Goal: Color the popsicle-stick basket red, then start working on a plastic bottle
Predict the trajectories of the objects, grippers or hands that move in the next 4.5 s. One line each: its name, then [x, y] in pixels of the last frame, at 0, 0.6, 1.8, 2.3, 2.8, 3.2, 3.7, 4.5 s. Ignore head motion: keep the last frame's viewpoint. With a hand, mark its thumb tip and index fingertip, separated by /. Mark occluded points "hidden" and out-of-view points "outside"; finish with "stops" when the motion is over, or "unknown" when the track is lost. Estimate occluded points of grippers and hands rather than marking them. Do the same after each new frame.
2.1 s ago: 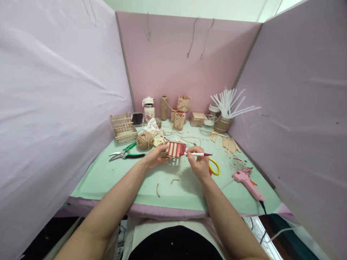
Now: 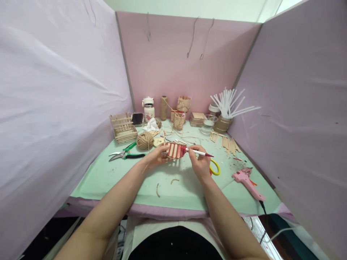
right hand: [189, 148]/[187, 150] [189, 148]/[187, 149] [188, 151]/[187, 156] [188, 151]/[187, 155] [188, 152]/[187, 156] [188, 152]/[187, 156] [188, 153]/[186, 157] [187, 151]/[185, 154]

